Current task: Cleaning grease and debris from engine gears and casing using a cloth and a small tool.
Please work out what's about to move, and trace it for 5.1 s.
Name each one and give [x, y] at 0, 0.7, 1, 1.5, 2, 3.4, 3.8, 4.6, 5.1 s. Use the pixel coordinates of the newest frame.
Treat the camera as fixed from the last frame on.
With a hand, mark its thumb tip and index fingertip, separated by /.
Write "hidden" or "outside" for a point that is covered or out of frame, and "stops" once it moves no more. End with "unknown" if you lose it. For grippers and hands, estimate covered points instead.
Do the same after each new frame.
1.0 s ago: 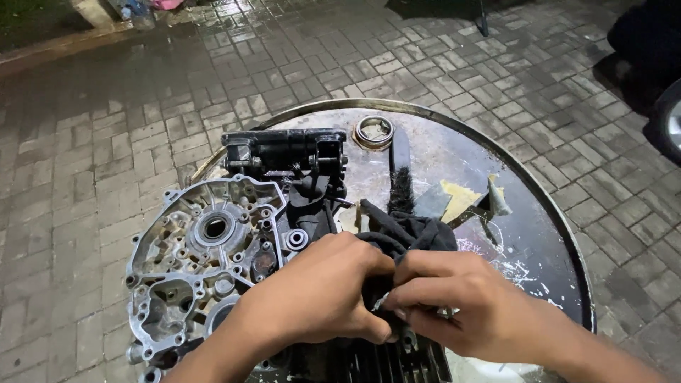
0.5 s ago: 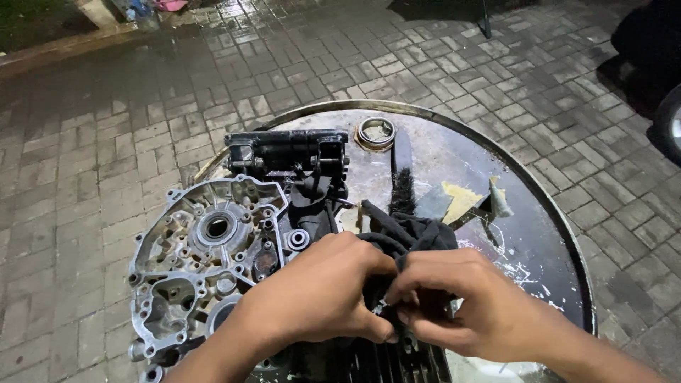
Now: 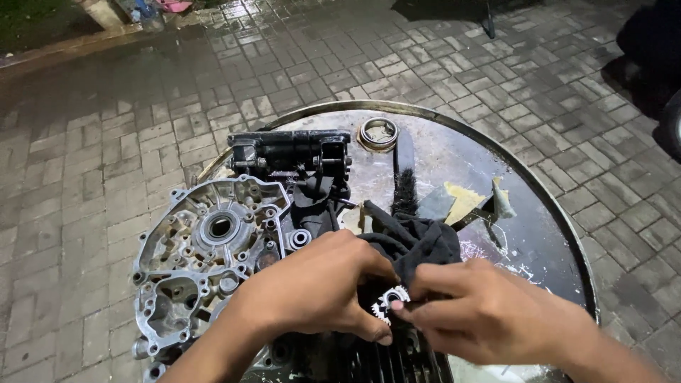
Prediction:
small thin metal tool: hidden hidden hidden [419, 313] [414, 288] [405, 302] [407, 301] [405, 315] [406, 301]
left hand: [386, 341]/[390, 300] [385, 345]/[374, 303] [388, 348]/[376, 303] [387, 349]/[381, 292] [386, 351]/[398, 288] [389, 341]/[370, 300] [387, 340]/[383, 296] [386, 342]/[378, 296] [389, 343]/[375, 297]
right hand: [413, 325]/[404, 321] [411, 326]/[417, 333] [413, 327]/[398, 324] [436, 301]/[420, 311] [420, 285]/[417, 289] [403, 297]/[408, 298] [412, 299]/[414, 307] [412, 315]/[407, 322] [411, 301]/[411, 307]

